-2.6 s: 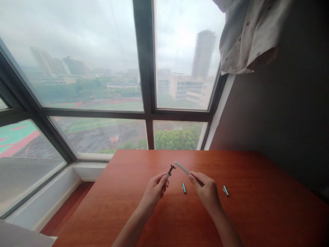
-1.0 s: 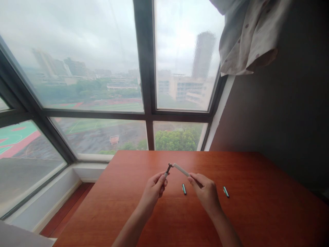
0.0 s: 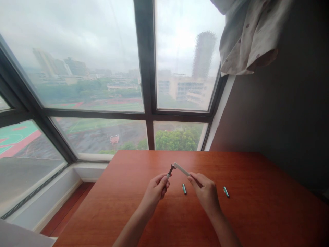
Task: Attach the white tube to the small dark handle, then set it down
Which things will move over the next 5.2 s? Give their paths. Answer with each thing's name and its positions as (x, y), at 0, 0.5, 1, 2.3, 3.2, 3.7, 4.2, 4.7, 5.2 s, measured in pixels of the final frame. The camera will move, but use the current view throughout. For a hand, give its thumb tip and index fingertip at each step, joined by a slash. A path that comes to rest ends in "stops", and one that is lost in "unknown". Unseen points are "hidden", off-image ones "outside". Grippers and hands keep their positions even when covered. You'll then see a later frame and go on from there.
left hand: (170, 177)/(172, 176) (170, 178)/(173, 177) (168, 176)/(169, 174) (168, 176)/(171, 175) (167, 175)/(169, 173) (166, 175)/(168, 173) stops
right hand: (191, 177)/(188, 176) (191, 177)/(188, 176) (191, 177)/(187, 178) (188, 179)/(186, 178) (189, 178)/(186, 177) (189, 179)/(185, 179) (188, 179)/(184, 180) (188, 177)/(185, 184) (188, 178)/(186, 188)

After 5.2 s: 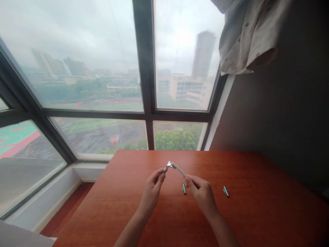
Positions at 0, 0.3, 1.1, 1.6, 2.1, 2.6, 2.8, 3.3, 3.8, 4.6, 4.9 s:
right hand: (187, 178)/(186, 187) (188, 178)/(185, 184) (190, 178)/(186, 179) stops

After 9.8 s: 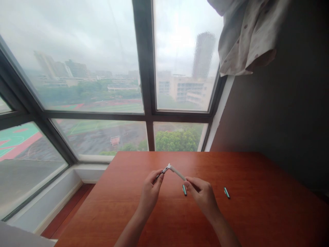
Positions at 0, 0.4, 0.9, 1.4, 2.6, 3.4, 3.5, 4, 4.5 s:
metal and black razor handle: (162, 172) (163, 172) (165, 173) (163, 172) (166, 179) stops
right hand: (186, 182)/(183, 182) (187, 181)/(184, 183) (188, 179)/(185, 186) (187, 180)/(185, 193) (186, 180)/(183, 180) (185, 181)/(182, 180) (186, 181)/(182, 180) (186, 181)/(182, 180) (187, 179)/(183, 178)

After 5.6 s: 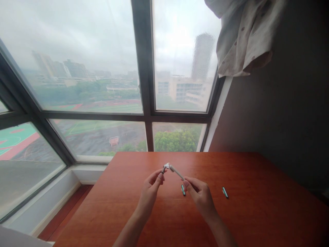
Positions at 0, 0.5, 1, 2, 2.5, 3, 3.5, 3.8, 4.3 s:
right hand: (185, 181)/(181, 186) (186, 180)/(183, 181) (186, 181)/(183, 180) (186, 180)/(183, 181) (187, 180)/(183, 181) stops

